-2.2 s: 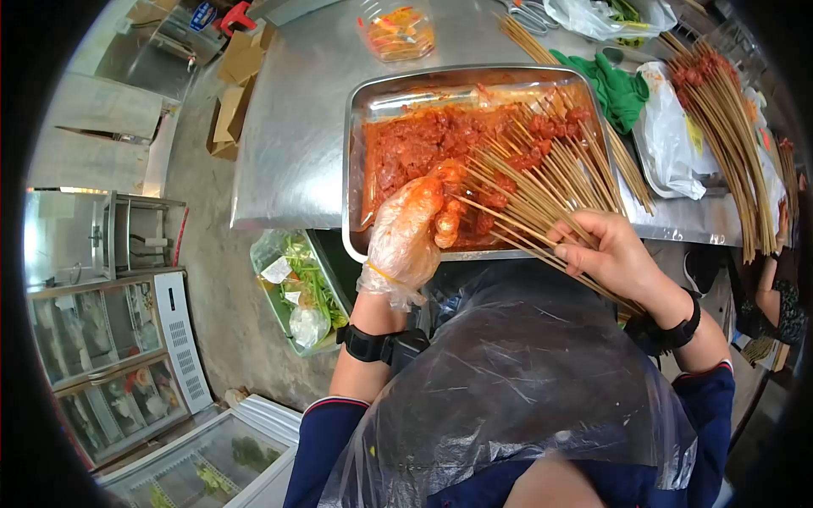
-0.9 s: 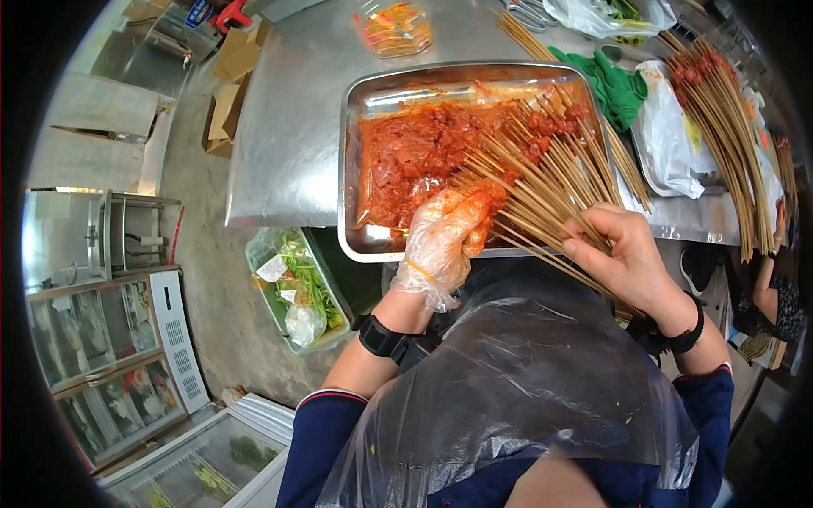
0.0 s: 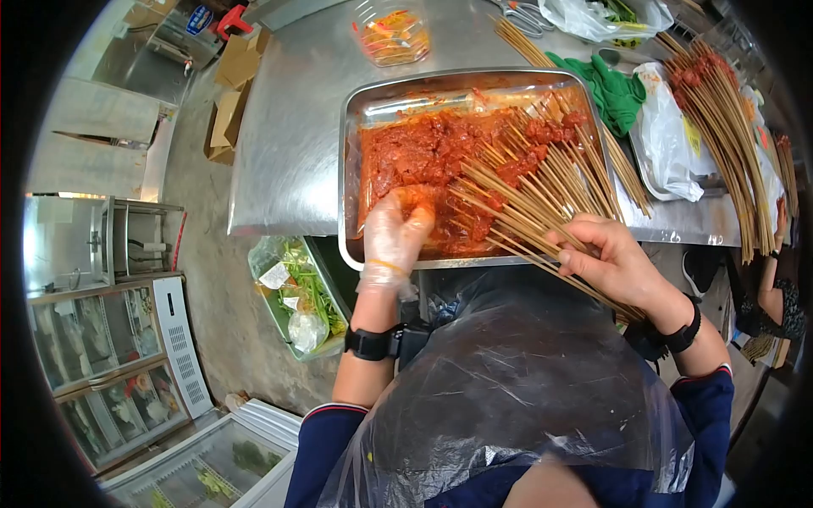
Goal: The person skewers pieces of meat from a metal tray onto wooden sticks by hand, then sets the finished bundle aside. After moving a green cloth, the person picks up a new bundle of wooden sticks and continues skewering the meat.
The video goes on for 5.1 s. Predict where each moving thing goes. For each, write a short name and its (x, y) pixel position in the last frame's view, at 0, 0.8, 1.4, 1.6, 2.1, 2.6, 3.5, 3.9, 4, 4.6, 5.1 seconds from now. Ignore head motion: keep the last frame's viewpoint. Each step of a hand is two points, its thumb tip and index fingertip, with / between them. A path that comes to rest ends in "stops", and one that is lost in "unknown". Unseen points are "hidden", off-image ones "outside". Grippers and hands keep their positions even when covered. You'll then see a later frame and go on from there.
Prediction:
left hand: (429, 206)/(426, 198) (447, 202)/(460, 185) (453, 204)/(464, 189) (472, 206)/(479, 202) (482, 206)/(486, 193) (397, 206)/(387, 188) (414, 195)/(410, 183) (410, 179)/(423, 166) (413, 178)/(428, 166) (437, 192)/(449, 171) (479, 206)/(491, 200)
right hand: (564, 255)/(551, 242) (560, 254)/(550, 246) (559, 250)/(551, 243) (560, 250)/(552, 241) (577, 242)/(574, 231) (574, 233)/(558, 233) (567, 244)/(555, 236) (559, 254)/(552, 244) stops

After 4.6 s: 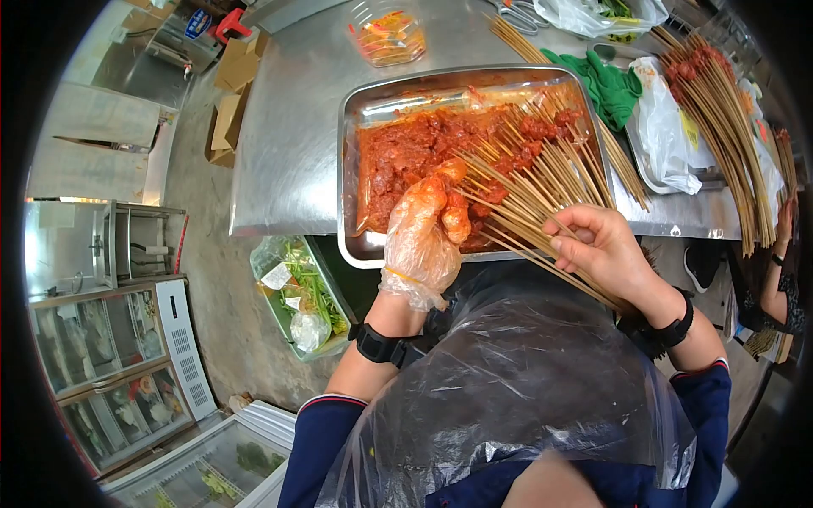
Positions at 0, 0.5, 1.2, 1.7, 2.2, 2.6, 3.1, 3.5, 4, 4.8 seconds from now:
left hand: (432, 188)/(444, 167) (473, 200)/(486, 195) (415, 196)/(408, 172) (405, 175)/(419, 164) (410, 188)/(421, 161) (449, 202)/(462, 185) (466, 204)/(472, 198) (472, 193)/(476, 194) (408, 209)/(394, 202) (414, 185)/(422, 179)
right hand: (556, 244)/(549, 233) (553, 242)/(547, 233) (563, 239)/(544, 241) (557, 245)/(545, 237) (556, 247)/(549, 238) (555, 246)/(548, 237) (568, 253)/(563, 237) (571, 252)/(563, 238) (564, 248)/(552, 237) (570, 254)/(541, 223)

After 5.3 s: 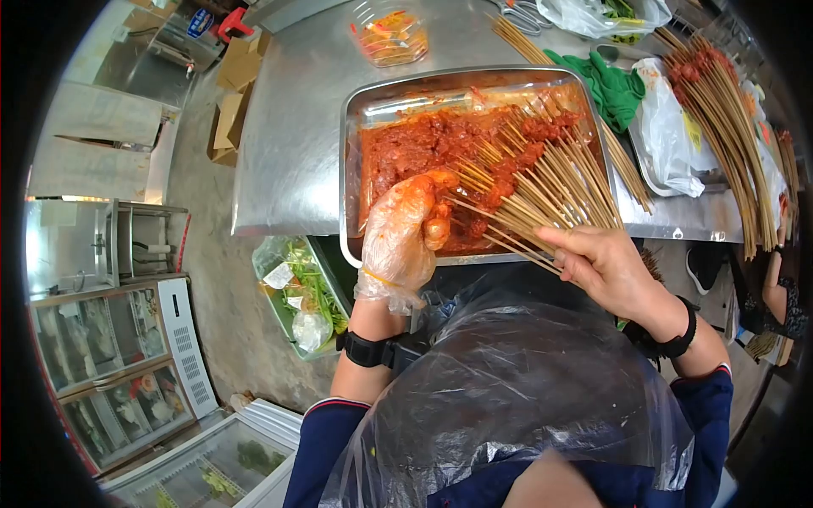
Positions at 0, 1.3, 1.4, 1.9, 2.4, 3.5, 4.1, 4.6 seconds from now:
bundle of meat skewers: (553, 203) (575, 216) (577, 210) (670, 114) (617, 72) (729, 154) (692, 153) (701, 138)
left hand: (418, 197)/(434, 175) (391, 173)/(397, 164) (383, 180)/(390, 169) (390, 194)/(391, 184) (384, 197)/(385, 187) (403, 192)/(404, 173) (404, 185)/(412, 181) (410, 182)/(414, 173)
right hand: (569, 260)/(539, 231) (638, 307)/(646, 253) (646, 292)/(650, 247) unknown

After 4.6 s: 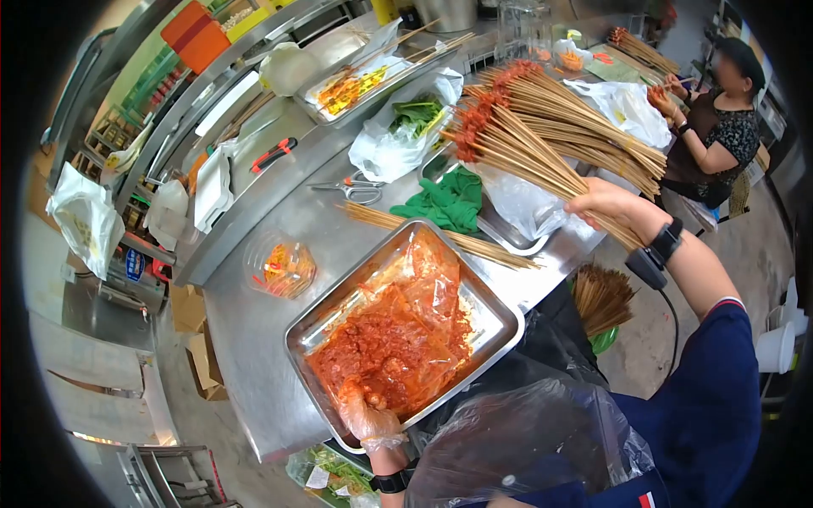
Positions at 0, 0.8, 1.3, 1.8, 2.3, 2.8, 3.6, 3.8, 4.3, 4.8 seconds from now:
bundle of meat skewers: (540, 168) (536, 184) stops
green cloth: (446, 201) (446, 201) (395, 158) (309, 265) (317, 266) stops
bundle of bare wooden sticks: hidden hidden hidden hidden hidden hidden hidden (606, 323) (678, 312) (713, 267)
left hand: (352, 386)/(352, 378) (352, 392)/(351, 380) (351, 394)/(350, 385) (339, 413)/(337, 407) (347, 402)/(343, 395) (365, 385)/(357, 372) (397, 357)/(391, 339) (392, 371)/(381, 360) (413, 341)/(402, 325) (366, 381)/(347, 368)
right hand: (566, 208)/(568, 207) (505, 197)/(517, 172) (364, 125)/(376, 133) (310, 245)/(309, 219) (542, 306)/(539, 296) (597, 310)/(595, 304) (615, 322)/(621, 323) (610, 313)/(613, 321) (711, 292)/(692, 293) (726, 235)/(723, 237)

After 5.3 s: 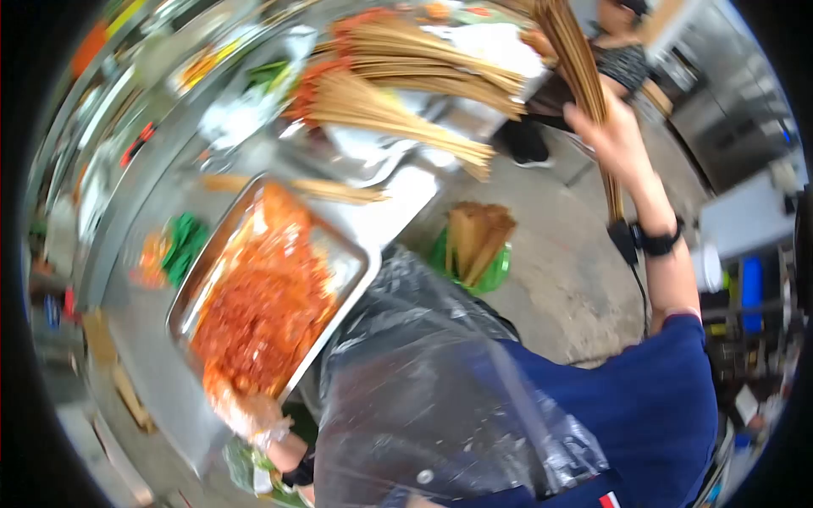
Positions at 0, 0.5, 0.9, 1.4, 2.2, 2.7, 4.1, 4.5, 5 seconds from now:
bundle of bare wooden sticks: (591, 102) (331, 319) (320, 319) (425, 125) (353, 106) (290, 129) (330, 255) (309, 272) (288, 295)
left hand: (219, 377)/(213, 361) (222, 384)/(213, 371) (236, 341)/(236, 330) (233, 340)/(234, 327) (228, 338)/(227, 328) (226, 348)/(224, 339) (252, 326)/(243, 319) (242, 341)/(243, 331) (222, 355)/(227, 345)
right hand: (571, 112)/(575, 95) (338, 342)/(342, 324) (320, 338)/(326, 326) (395, 31)/(383, 42) (311, 105)/(333, 84) (270, 156)/(294, 128) (347, 277)/(344, 263) (309, 290)/(310, 272) (298, 299)/(286, 285)

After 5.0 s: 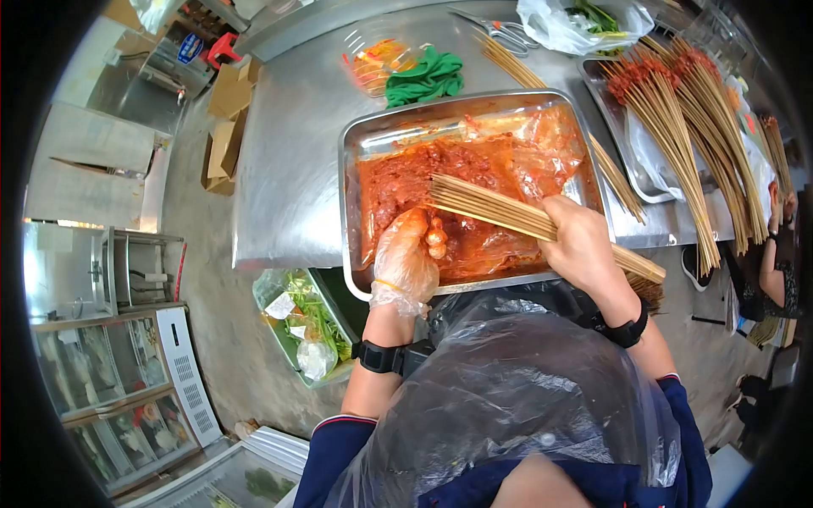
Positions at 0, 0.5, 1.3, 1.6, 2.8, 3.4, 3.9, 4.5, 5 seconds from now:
bundle of bare wooden sticks: (540, 225) (541, 227) (539, 222) (540, 221) (553, 204) (547, 218) (554, 212) (551, 246) (543, 247)
left hand: (415, 211)/(426, 205) (408, 213)/(417, 206) (407, 208)/(413, 198) (413, 208)/(421, 195) (422, 201)/(415, 185) (430, 215)/(433, 209) (421, 203)/(426, 198) (435, 202)/(445, 199) (428, 194)/(441, 185)
right hand: (544, 236)/(548, 216) (539, 238)/(536, 216) (536, 239)/(536, 219) (537, 238)/(537, 219) (545, 218)/(540, 201) (547, 236)/(542, 211) (551, 228)/(541, 207) (546, 266)/(538, 257) (536, 272)/(532, 259)

